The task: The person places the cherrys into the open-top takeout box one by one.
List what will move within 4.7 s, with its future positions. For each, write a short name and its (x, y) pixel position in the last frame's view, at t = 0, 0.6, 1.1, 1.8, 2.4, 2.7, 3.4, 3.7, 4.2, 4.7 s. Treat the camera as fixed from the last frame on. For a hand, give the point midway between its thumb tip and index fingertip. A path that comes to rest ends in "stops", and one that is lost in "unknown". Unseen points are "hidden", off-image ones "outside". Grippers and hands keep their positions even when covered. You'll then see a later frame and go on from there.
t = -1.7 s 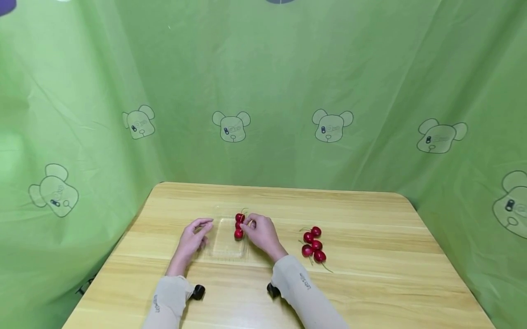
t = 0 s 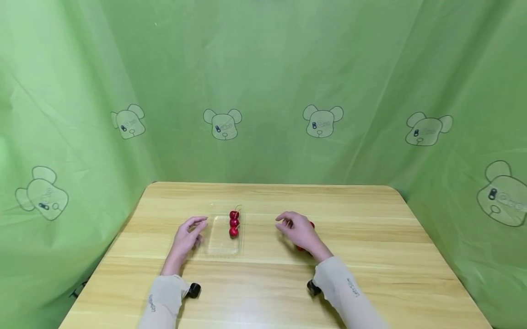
red cherry: (312, 225) hidden hidden hidden hidden hidden (303, 222) (300, 222) (289, 217) (285, 220)
right hand: (289, 221) (311, 215) (310, 219) (309, 220) (309, 220) (310, 217) (311, 205) (311, 206) (307, 209) (302, 210)

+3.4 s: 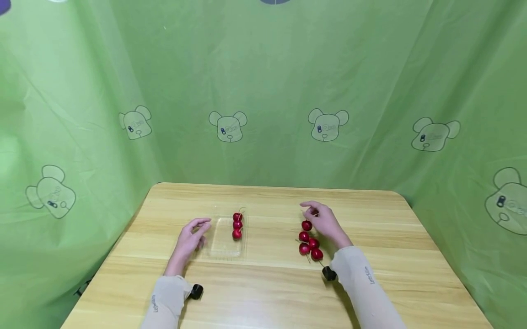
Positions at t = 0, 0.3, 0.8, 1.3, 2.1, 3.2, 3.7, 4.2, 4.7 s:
red cherry: (306, 226) (304, 225) (293, 220) (288, 223) (277, 223) (259, 222) (249, 224) (244, 228) (238, 235)
right hand: (314, 208) (315, 210) (311, 212) (306, 213) (299, 213) (282, 217) (272, 223) (267, 228) (261, 233)

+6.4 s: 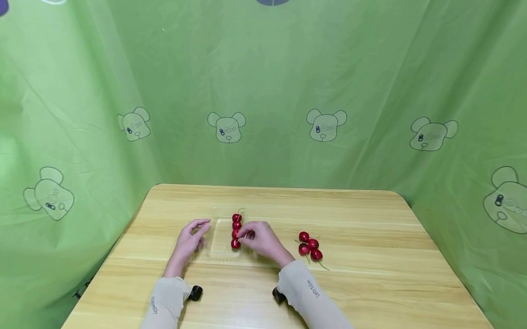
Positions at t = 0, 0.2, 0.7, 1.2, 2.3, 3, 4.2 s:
right hand: (252, 238) (252, 238) (252, 238) (254, 237) (321, 226) (330, 232) (330, 236)

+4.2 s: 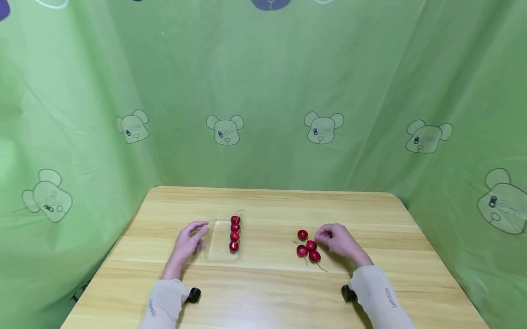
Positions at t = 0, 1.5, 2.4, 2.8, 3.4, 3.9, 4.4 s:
red cherry: (302, 235) (292, 225) (275, 219) (268, 220) (257, 218) (246, 216) (237, 215)
right hand: (328, 237) (316, 221) (299, 215) (292, 216) (280, 214) (269, 212) (259, 211)

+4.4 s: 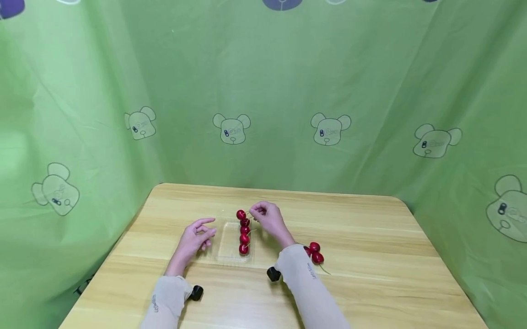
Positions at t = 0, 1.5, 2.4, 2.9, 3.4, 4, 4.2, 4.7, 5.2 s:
right hand: (263, 211) (259, 214) (259, 216) (259, 216) (259, 216) (259, 216) (260, 214) (273, 213) (300, 220)

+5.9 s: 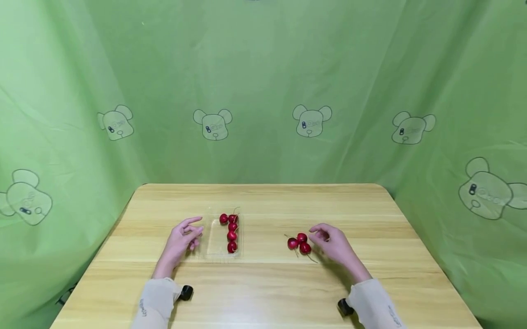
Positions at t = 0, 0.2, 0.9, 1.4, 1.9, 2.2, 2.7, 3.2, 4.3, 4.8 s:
red cherry: (306, 249) (306, 249) (304, 248) (304, 250) (303, 251) (304, 250) (304, 247) (302, 239) (293, 230) (283, 226)
right hand: (322, 232) (325, 240) (322, 255) (323, 255) (323, 255) (323, 255) (323, 253) (320, 246) (314, 234) (304, 230)

